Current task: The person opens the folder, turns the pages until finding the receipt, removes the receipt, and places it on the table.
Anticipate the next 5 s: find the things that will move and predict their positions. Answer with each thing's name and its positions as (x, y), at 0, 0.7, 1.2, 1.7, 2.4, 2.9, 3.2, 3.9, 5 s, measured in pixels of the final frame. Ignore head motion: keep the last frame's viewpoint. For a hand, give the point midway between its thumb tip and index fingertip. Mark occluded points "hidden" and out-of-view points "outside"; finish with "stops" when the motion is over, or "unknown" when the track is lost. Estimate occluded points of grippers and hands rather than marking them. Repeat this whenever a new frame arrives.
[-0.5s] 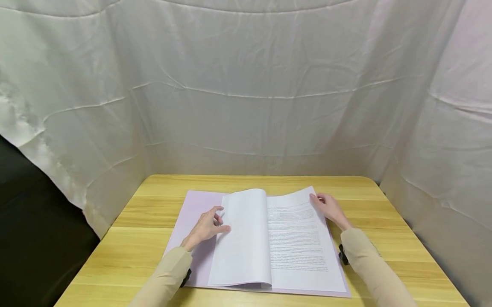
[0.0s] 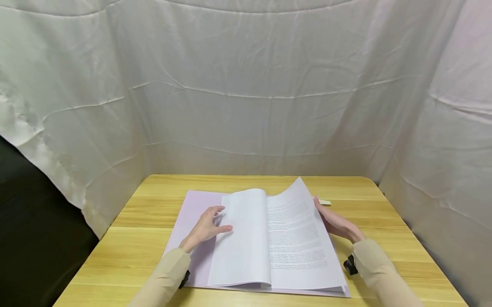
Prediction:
white printed page: (298, 238) (291, 235) (285, 234) (274, 232) (252, 230) (243, 231) (241, 235) stops
white printed page: hidden (316, 250) (316, 250) (316, 250) (316, 250) (316, 250) (316, 250) (316, 250) (301, 241)
left hand: (229, 218) (236, 217) (241, 216) (243, 213) (241, 213) (230, 213) (228, 215) stops
right hand: (308, 204) (301, 200) (296, 200) (290, 199) (286, 211) (303, 205) (307, 202) (311, 199) (312, 198)

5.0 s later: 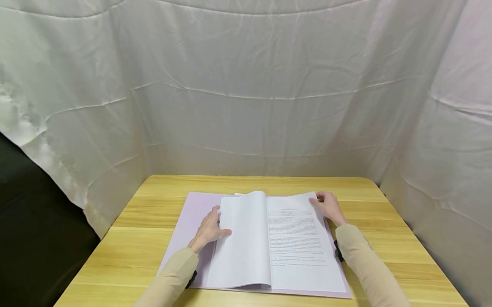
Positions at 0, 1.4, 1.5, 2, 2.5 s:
white printed page: (301, 241) (298, 238) (296, 237) (288, 238) (278, 234)
left hand: (226, 218) (233, 213) (233, 213) (237, 211) (244, 210)
right hand: (313, 199) (308, 203) (307, 203) (295, 204) (286, 210)

